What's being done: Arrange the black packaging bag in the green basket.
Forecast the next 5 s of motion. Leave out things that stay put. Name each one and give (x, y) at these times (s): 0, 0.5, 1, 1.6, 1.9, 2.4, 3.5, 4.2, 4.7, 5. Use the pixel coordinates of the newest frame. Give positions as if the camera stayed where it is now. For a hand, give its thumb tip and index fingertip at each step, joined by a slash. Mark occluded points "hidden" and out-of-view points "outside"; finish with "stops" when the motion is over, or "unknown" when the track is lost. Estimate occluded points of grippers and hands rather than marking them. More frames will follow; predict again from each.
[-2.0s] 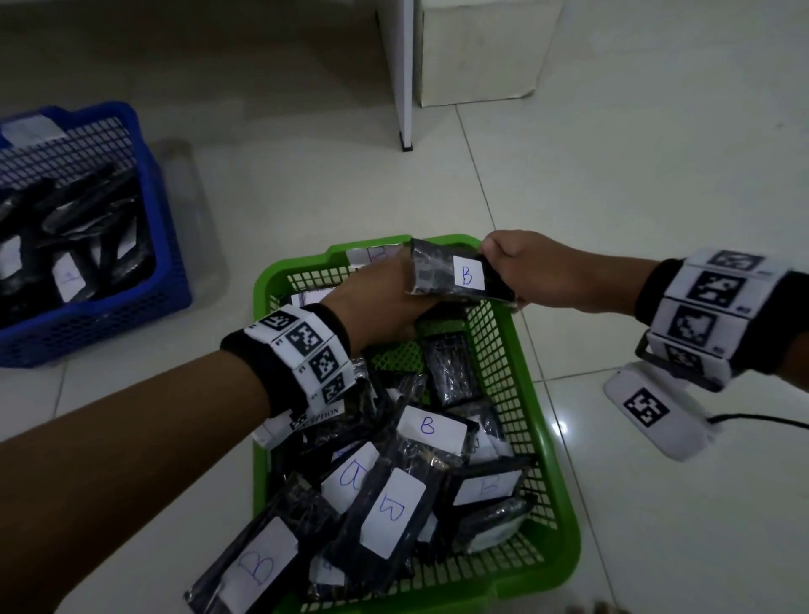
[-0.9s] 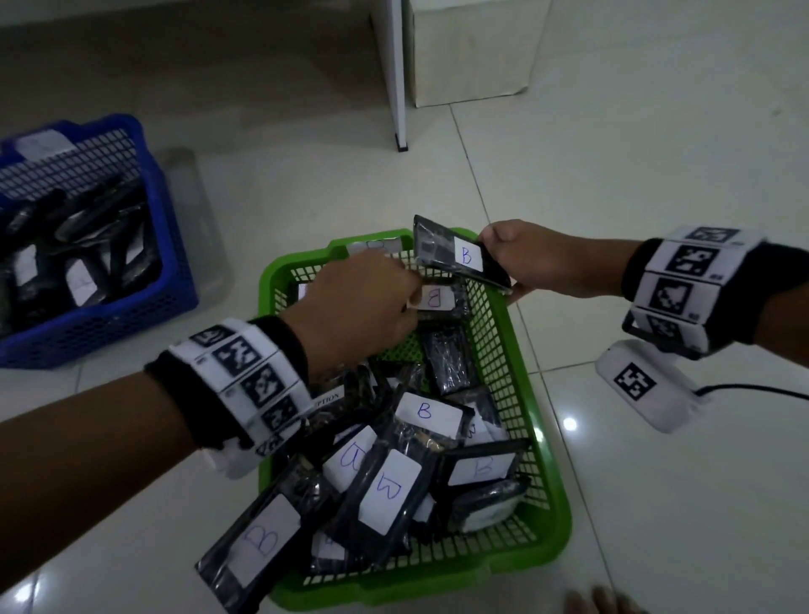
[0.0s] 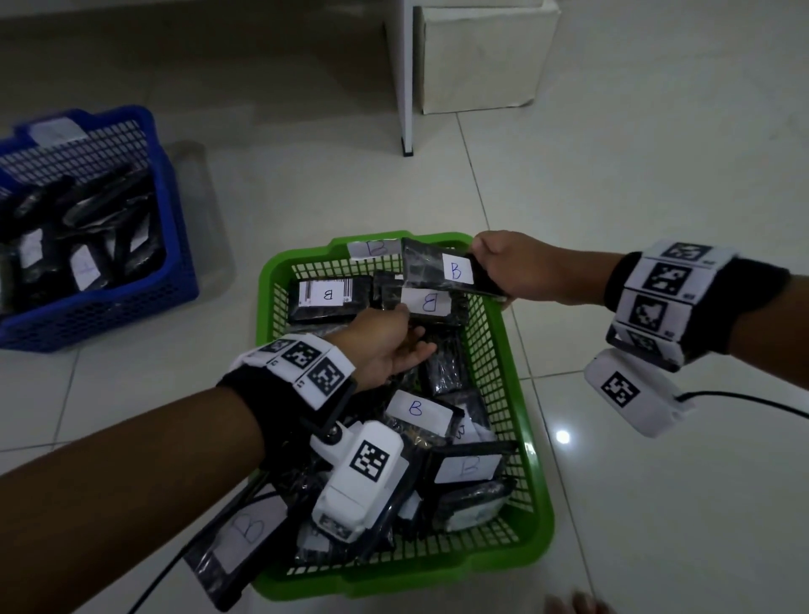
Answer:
black bag with small square B label: (450, 268) (442, 277) (410, 272) (332, 293) (321, 326) (420, 348) (406, 353) stops
black bag with blue B label: (423, 304) (412, 302) (397, 300) stops
black bag with wide B label: (445, 363) (445, 363) (445, 363) (442, 356) (440, 351) (452, 288) (371, 306) (338, 298) (323, 294) (318, 297)
left hand: (408, 311)/(414, 316) (400, 301)/(420, 317) (365, 239)/(372, 238) (279, 276)/(304, 276) (305, 272)/(317, 282) (411, 326)/(407, 324) (388, 327)/(393, 293) (328, 314)/(349, 256) (316, 313)/(309, 269) (329, 360)/(337, 334)
right hand: (471, 245)/(474, 268) (466, 243)/(471, 269) (430, 228)/(437, 249) (449, 343)/(422, 350) (461, 345)/(448, 336) (484, 298)/(481, 285) (405, 320)/(409, 309) (411, 333)/(416, 292) (430, 325)/(407, 285) (393, 364)/(417, 357)

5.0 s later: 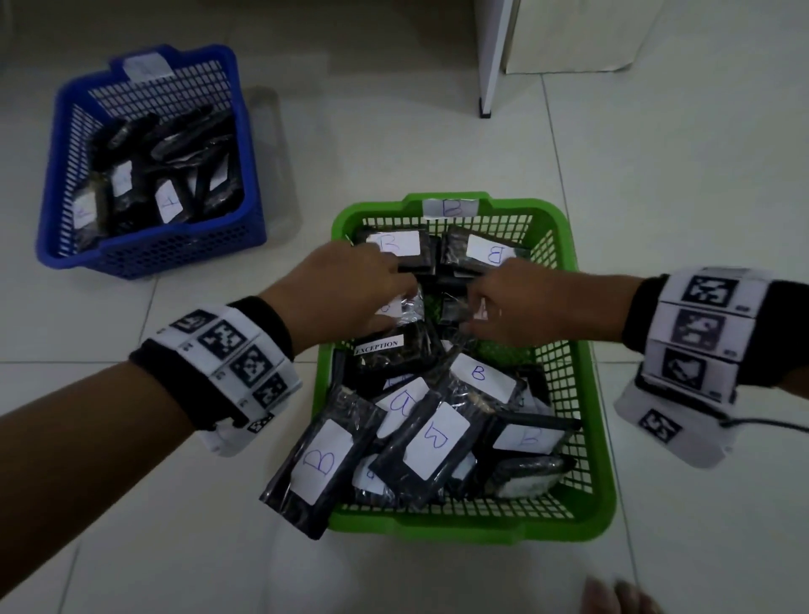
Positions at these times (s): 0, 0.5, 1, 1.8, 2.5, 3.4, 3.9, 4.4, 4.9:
glossy black bag with B label: (483, 379) (478, 376) (501, 314) (442, 293) hidden (464, 317) (478, 354) (502, 376) (502, 376)
large black bag with B label: (435, 439) (435, 439) (435, 439) (435, 439) (463, 289) (514, 277) (495, 299) (483, 315) (490, 315)
small crinkled shiny bag with B label: (401, 308) (401, 308) (401, 308) (401, 308) (401, 308) (401, 308) (401, 308) (401, 308) (391, 327)
left hand: (394, 315)/(402, 291) (393, 330)/(400, 284) (392, 332)/(398, 287) (438, 308)/(433, 273) (447, 264)/(448, 256) (475, 350)/(452, 304) (465, 383)/(476, 343) (429, 282)/(445, 281) (379, 337)/(372, 296)
right hand: (458, 327)/(482, 323) (468, 384)/(466, 362) (490, 317)/(483, 291) (499, 320)/(495, 316) (492, 253)/(490, 258) (564, 295)/(527, 246) (514, 341)/(516, 286) (486, 315)/(504, 290) (397, 337)/(410, 308)

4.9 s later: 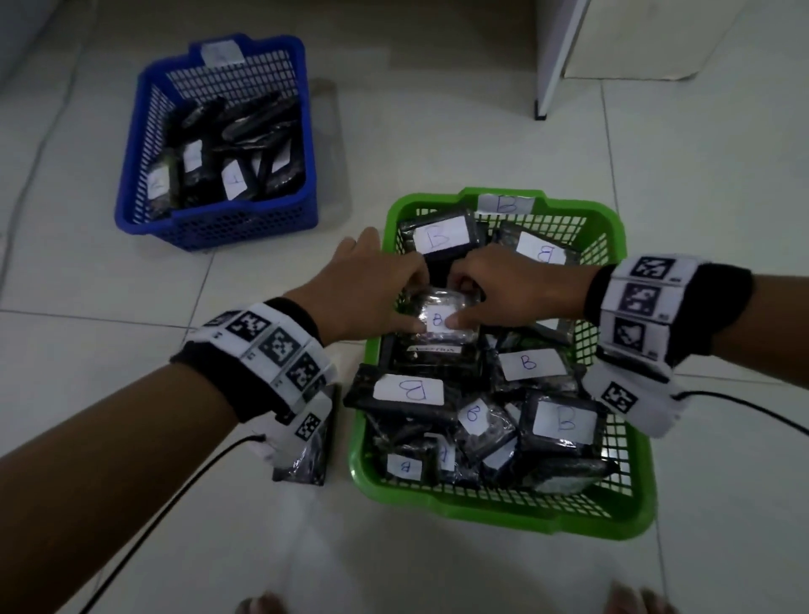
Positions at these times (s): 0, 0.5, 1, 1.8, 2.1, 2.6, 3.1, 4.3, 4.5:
small crinkled shiny bag with B label: (440, 314) (505, 314) (498, 329) (517, 327) (543, 336) stops
black bag with faintly marked label: hidden (465, 331) (465, 331) (465, 331) (488, 325) (515, 289) (476, 285) (446, 306) (439, 302)
small narrow bag with B label: hidden (423, 322) (423, 322) (423, 322) (423, 322) (455, 325) (454, 352) stops
left hand: (427, 323)/(422, 283) (404, 303)/(407, 288) (409, 308)/(428, 308) (429, 323)/(446, 295) (428, 303)/(452, 298) (453, 333)/(463, 318) (455, 329)/(451, 335) (443, 370)/(458, 327) (435, 355)/(458, 328)
right hand: (443, 325)/(456, 299) (521, 305)/(497, 285) (503, 373)/(478, 319) (513, 367)/(467, 317) (494, 304)/(489, 301) (534, 267)/(525, 258) (471, 261)/(462, 236) (459, 332)/(456, 301) (451, 325)/(445, 304)

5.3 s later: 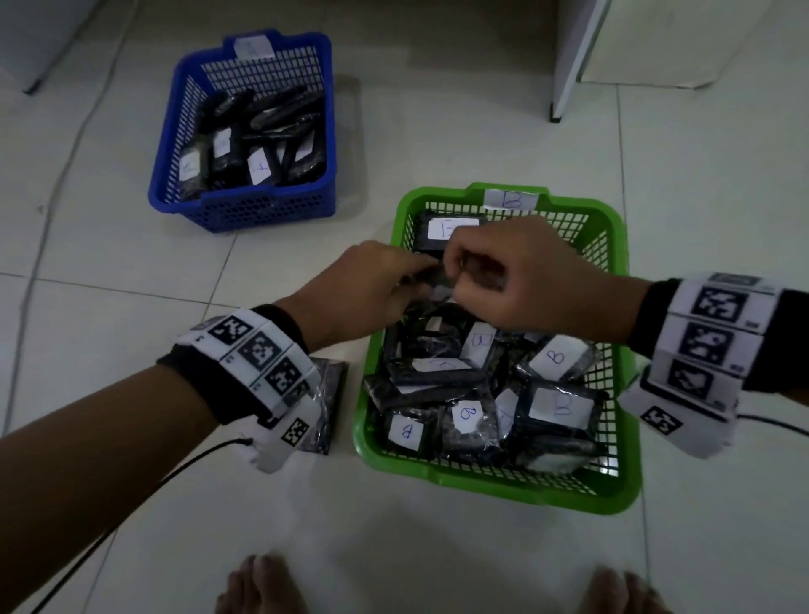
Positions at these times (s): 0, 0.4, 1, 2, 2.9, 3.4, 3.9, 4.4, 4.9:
small narrow bag with B label: (436, 279) (399, 248) (374, 234) (378, 258) (421, 262) (432, 208) (389, 215) (360, 256) (343, 277)
black bag with EXCEPTION and red B labels: hidden hidden hidden (440, 331) (509, 267) (545, 275) (470, 272) (434, 270) (423, 276)
flat black bag with B label: hidden (448, 370) (468, 258) (449, 283) (449, 283) (449, 283) hidden hidden hidden
left hand: (428, 290)/(438, 282) (379, 235)/(397, 236) (355, 219)/(382, 224) (386, 280)/(384, 256) (436, 300)/(425, 240) (445, 233)/(435, 197) (406, 238)/(395, 201) (377, 277)/(364, 242) (361, 296)/(348, 263)
right hand: (456, 283)/(452, 284) (448, 402)/(433, 362) (468, 277)/(479, 266) (439, 350)/(420, 324) (513, 218)/(516, 240) (548, 244)/(515, 240) (454, 310)/(440, 247) (432, 302)/(418, 250) (418, 292)/(436, 280)

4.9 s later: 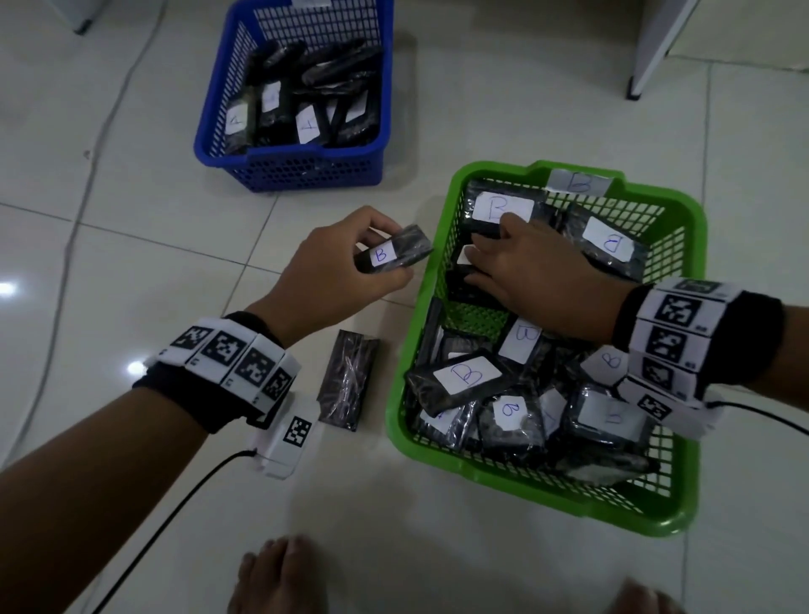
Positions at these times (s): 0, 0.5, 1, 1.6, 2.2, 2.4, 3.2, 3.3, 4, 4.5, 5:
long black bag with large B label: (348, 379) (348, 379) (348, 379) (348, 379) (350, 395) (347, 348) (464, 278) (510, 278) (543, 273) (519, 312) (504, 316)
small crinkled shiny bag with B label: (603, 315) (603, 315) (603, 315) (603, 315) (603, 315) (603, 315) (603, 315) (603, 315) (603, 315) (606, 310) (650, 258)
slim black bag with B label: (464, 377) (485, 367) (605, 288) (575, 311) (531, 311) (533, 307) (627, 250) (634, 249) (622, 265) (617, 287) (617, 287)
small narrow bag with B label: (393, 251) (404, 260) (520, 304) (505, 318) (505, 318) (505, 318) (505, 318) (505, 318) (505, 318) hidden hidden
black bag with EXCEPTION and red B labels: (470, 258) (491, 255) stops
left hand: (410, 273)/(398, 236) (426, 293)/(410, 240) (533, 334)/(527, 287) (505, 269)/(498, 262) (391, 390)/(366, 319) (380, 324)/(355, 318) (481, 230)/(477, 204) (491, 231)/(490, 203) (550, 303)/(566, 246) (524, 337)/(506, 290) (517, 354)/(501, 288)
right hand: (468, 275)/(486, 263) (482, 423)/(458, 362) (598, 333)/(585, 281) (554, 359)/(551, 291) (537, 332)/(532, 302) (540, 333)/(540, 310) (650, 302)/(661, 237) (652, 301)/(665, 235) (634, 306)/(643, 252) (615, 320)/(615, 293) (677, 230)/(654, 220)

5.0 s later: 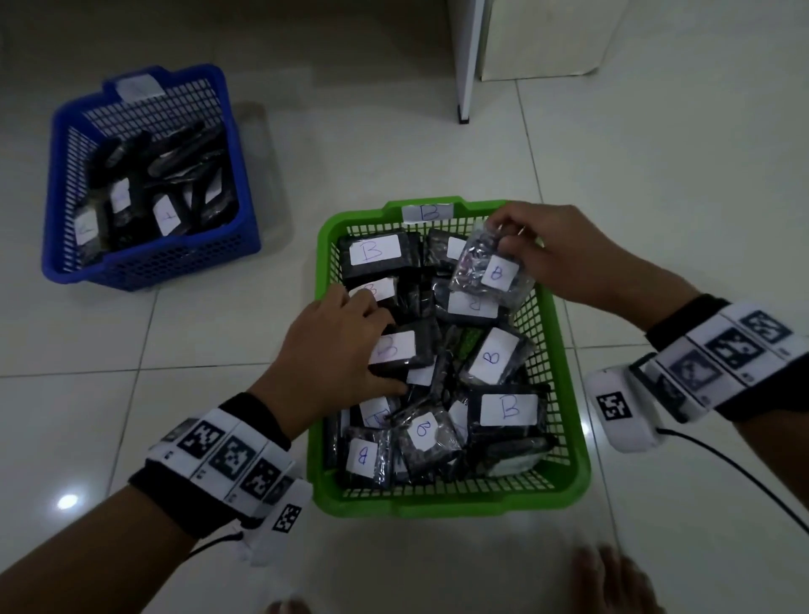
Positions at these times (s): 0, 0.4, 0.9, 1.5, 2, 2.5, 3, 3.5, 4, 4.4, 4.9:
long black bag with large B label: (399, 347) (375, 347) stops
small crinkled shiny bag with B label: (490, 268) (424, 267) (407, 334) (355, 301) (345, 308) (255, 303) (236, 331) stops
slim black bag with B label: (470, 304) (470, 304) (462, 302) (439, 297) (441, 301) (443, 305) (452, 268) (404, 277) (451, 305) (448, 317) (448, 317)
thick black bag with B label: (508, 409) (508, 409) (508, 409) (508, 409) (508, 409) (508, 409) (508, 409) (508, 409) (508, 409) (484, 365) (434, 279)
left hand: (413, 382)/(388, 323) (400, 258)/(409, 242) (418, 347)/(427, 304) (379, 328)/(365, 285) (373, 328)/(361, 296) (369, 310)/(377, 283) (403, 323)/(405, 287) (391, 268)/(398, 246) (440, 293)/(440, 283) (429, 261)/(428, 266) (434, 288)/(434, 262)
right hand: (505, 239)/(487, 234) (453, 218)/(444, 226) (478, 334)/(458, 284) (441, 310)/(452, 323) (416, 305)/(426, 320) (464, 325)/(463, 288) (470, 253)/(455, 247) (477, 274)/(483, 264) (486, 375)/(477, 347) (482, 371)/(480, 350) (482, 282)/(472, 275)

